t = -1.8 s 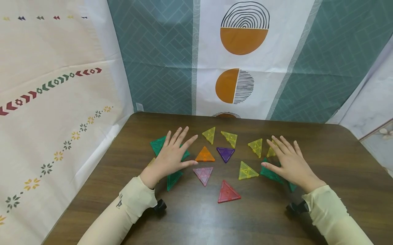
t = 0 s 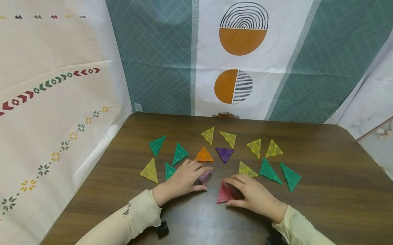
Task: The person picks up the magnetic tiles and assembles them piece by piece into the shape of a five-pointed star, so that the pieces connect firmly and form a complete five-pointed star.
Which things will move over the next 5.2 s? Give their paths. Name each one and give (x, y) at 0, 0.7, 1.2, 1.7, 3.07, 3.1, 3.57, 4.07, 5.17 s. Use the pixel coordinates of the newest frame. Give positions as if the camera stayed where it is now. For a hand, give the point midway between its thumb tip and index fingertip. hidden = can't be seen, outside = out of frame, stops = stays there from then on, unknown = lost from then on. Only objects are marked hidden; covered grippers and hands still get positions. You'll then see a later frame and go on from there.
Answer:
pink triangular tile: (204, 176) (204, 176) (206, 179) (209, 181) (212, 177) stops
red triangular tile: (225, 194) (224, 192) (222, 189) (219, 186) (221, 182) stops
yellow equilateral triangular tile: (246, 170) (246, 170) (246, 170) (246, 170) (244, 172) (244, 172) (242, 172) (239, 172) (228, 177)
right hand: (223, 193) (221, 193) (218, 190) (216, 188) (239, 172) (239, 172) (237, 172) (235, 174) (226, 181)

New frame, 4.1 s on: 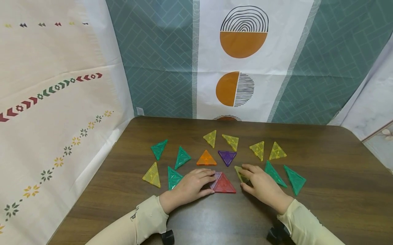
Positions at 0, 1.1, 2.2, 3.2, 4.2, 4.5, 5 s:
yellow equilateral triangular tile: (243, 175) (231, 181) (235, 181) stops
orange triangular tile: (206, 159) (206, 159) (206, 159) (212, 162) (216, 167) stops
left hand: (213, 186) (213, 186) (209, 167) (211, 169) (214, 173) (214, 173) (215, 177)
right hand: (238, 177) (229, 184) (229, 186) unknown

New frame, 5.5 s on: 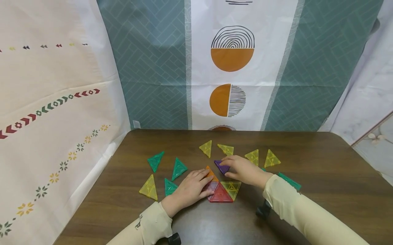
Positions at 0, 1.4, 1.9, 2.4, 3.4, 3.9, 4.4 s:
purple triangular tile: (222, 166) (224, 167) (225, 172) (227, 176) stops
left hand: (212, 185) (212, 186) (212, 186) (212, 186) (218, 180) (234, 178) (248, 180)
right hand: (221, 171) (219, 170) (221, 172) (223, 175) (238, 165) (249, 164) (263, 168)

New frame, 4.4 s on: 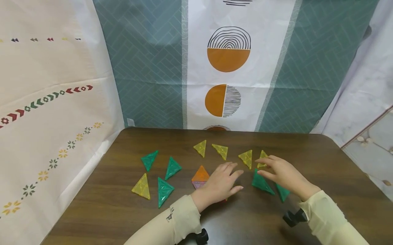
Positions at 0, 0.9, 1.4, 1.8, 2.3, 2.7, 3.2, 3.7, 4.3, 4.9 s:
green triangular tile: (261, 182) (264, 183) (264, 182) (263, 182) (261, 185) (258, 187) (256, 189) (254, 191) (253, 193) (252, 194)
green triangular tile: (283, 193) (283, 187) (283, 186) (284, 186) (283, 186) (278, 187) (272, 189) (266, 190) (260, 192) (259, 191)
left hand: (242, 180) (261, 187) (265, 192) (263, 193) (259, 194) (257, 196) (254, 199) (253, 200) (252, 202) (249, 186)
right hand: (256, 169) (275, 183) (276, 188) (276, 188) (275, 187) (271, 187) (265, 189) (260, 190) (256, 193) (259, 180)

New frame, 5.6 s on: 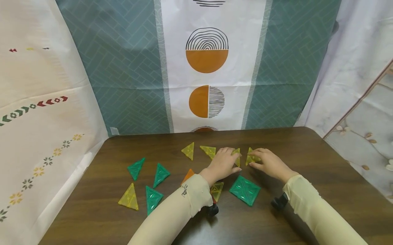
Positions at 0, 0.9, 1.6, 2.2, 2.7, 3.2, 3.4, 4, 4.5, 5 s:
yellow right-angled triangular tile: (237, 156) (237, 155) (235, 158) (232, 161) (231, 162) (229, 163) (230, 163) (228, 164) (227, 168) (227, 168)
yellow right-angled triangular tile: (251, 157) (251, 157) (248, 158) (245, 160) (241, 162) (237, 163) (235, 163) stops
left hand: (239, 163) (238, 161) (237, 163) (234, 165) (232, 166) (230, 167) (231, 168) (228, 167) (219, 162) (201, 158)
right hand: (248, 160) (246, 158) (245, 160) (242, 163) (239, 165) (235, 166) (234, 167) (233, 167) (230, 159) (223, 153)

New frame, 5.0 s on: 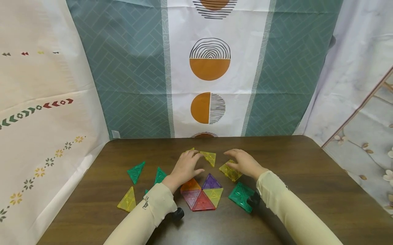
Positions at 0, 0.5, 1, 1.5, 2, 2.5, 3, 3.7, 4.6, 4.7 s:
yellow right-angled triangular tile: (192, 150) (190, 156) (190, 156) (191, 156) (192, 158) (194, 160) (197, 160) stops
left hand: (202, 163) (193, 160) (191, 159) (192, 159) (193, 160) (195, 162) (198, 164) (200, 164) (198, 159) (196, 159)
right hand: (223, 159) (214, 157) (209, 160) (208, 161) (208, 162) (208, 164) (206, 166) (205, 167) (201, 160) (199, 159)

